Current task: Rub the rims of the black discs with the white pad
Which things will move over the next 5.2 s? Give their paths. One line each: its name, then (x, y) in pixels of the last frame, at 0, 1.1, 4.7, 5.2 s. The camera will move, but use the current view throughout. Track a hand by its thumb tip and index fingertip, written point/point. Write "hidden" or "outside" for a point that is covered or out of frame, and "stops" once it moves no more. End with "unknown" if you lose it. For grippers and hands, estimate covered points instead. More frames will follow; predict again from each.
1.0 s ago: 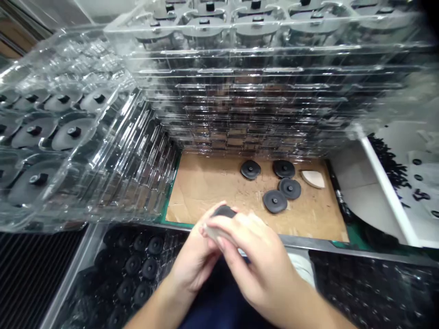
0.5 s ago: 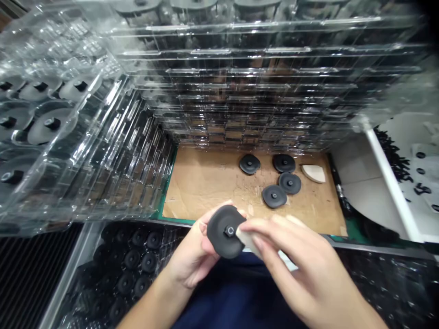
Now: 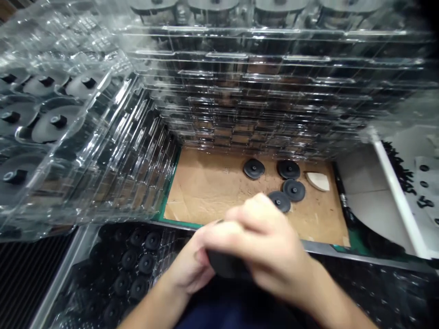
right hand: (232, 228)/(210, 233) (250, 216)/(244, 210) unknown

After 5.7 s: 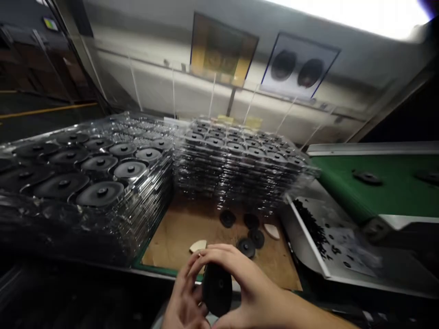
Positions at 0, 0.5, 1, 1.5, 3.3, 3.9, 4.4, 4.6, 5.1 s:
black plastic disc: (217, 287) (202, 261) (180, 235) (201, 235) (208, 251) (197, 241) (201, 242) (206, 240) (219, 246)
white wedge-shaped pad: (198, 246) (198, 246) (201, 241) (201, 214) (210, 224) (219, 260) (204, 239) (201, 240) (222, 222)
left hand: (203, 314)/(196, 254) (192, 256)/(198, 246) (171, 233)/(178, 229) (200, 228)/(200, 223) (202, 249)/(212, 240) (189, 239)/(198, 231) (206, 247)/(205, 234) (207, 244)/(210, 233) (217, 245)/(224, 237)
right hand: outside/(194, 269) (196, 280)/(202, 240) (203, 246)/(198, 242) (211, 222)/(205, 213) (215, 228)/(204, 228) (218, 263)/(214, 257) (203, 242)/(193, 240) (212, 244)/(200, 239) (231, 229)/(218, 230)

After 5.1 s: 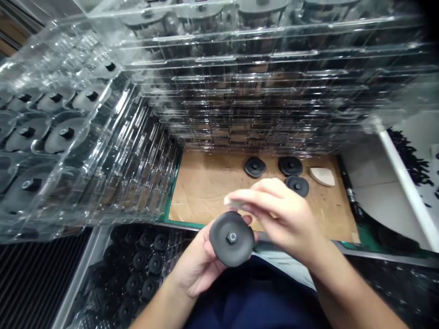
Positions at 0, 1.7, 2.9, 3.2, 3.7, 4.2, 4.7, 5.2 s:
black plastic disc: (231, 239) (207, 252) (212, 230) (219, 235) (237, 237) (231, 232) (226, 227) (219, 225)
white wedge-shaped pad: (232, 202) hidden (227, 238) (214, 214) (285, 221) (262, 235) (234, 251) (230, 230)
left hand: (224, 245)/(240, 216) (197, 244)/(220, 209) (195, 248)/(219, 206) (208, 247)/(227, 208) (228, 245)/(243, 212) unknown
right hand: (250, 210)/(229, 210) (199, 228)/(183, 234) (237, 242)/(220, 237) (240, 212)/(218, 215) (277, 226)/(266, 212) (258, 241)/(229, 252) (248, 250)/(233, 239) (239, 230)/(220, 226)

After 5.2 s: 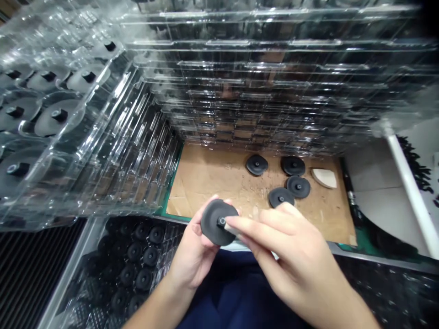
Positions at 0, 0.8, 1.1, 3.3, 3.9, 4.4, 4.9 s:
black plastic disc: (219, 222) (217, 197) (217, 200) hidden (215, 235) (224, 235) (277, 64)
white wedge-shaped pad: (232, 228) (200, 210) (201, 219) hidden (227, 205) stops
left hand: (222, 228)/(215, 196) (212, 209)/(215, 188) (218, 215)/(222, 189) unknown
right hand: (241, 228)/(222, 223) (220, 219)/(198, 203) (219, 222)/(197, 208) (256, 254)/(225, 257) (249, 205)/(239, 202) (245, 243)/(234, 226) unknown

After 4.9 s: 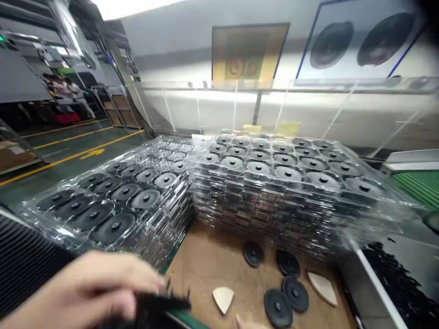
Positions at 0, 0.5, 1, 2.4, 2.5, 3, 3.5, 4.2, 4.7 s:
black plastic disc: (261, 198) (285, 126) (281, 130) hidden hidden hidden hidden hidden hidden
black plastic disc: hidden outside outside outside outside (182, 290) (196, 266) (201, 273) (206, 287)
white wedge-shaped pad: (223, 299) (223, 299) (223, 299) (223, 299) (223, 299) (222, 302) (213, 274) (219, 269) (224, 280)

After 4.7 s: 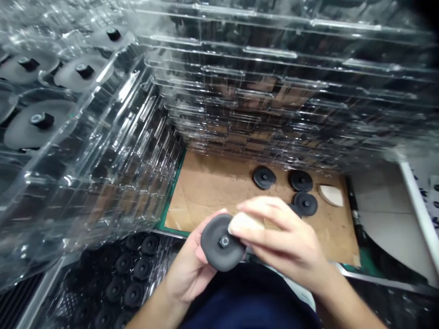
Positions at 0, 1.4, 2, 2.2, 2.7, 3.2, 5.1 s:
black plastic disc: (223, 242) (228, 270) (227, 279) (231, 273) (232, 267) (227, 243) (239, 305)
white wedge-shaped pad: (245, 225) (271, 268) (264, 308) (281, 269) (251, 309) (286, 268) hidden
left hand: (205, 252)/(219, 215) (236, 316)/(208, 241) (237, 322)/(208, 244) (237, 320)/(210, 242) (239, 308)/(216, 238) (226, 257)/(218, 216) (233, 282)/(235, 251)
right hand: (249, 245)/(232, 240) (256, 288)/(241, 278) (257, 299)/(242, 288) (266, 271)/(254, 261) (254, 300)/(238, 289) (278, 247)/(266, 245) (245, 297)/(214, 294)

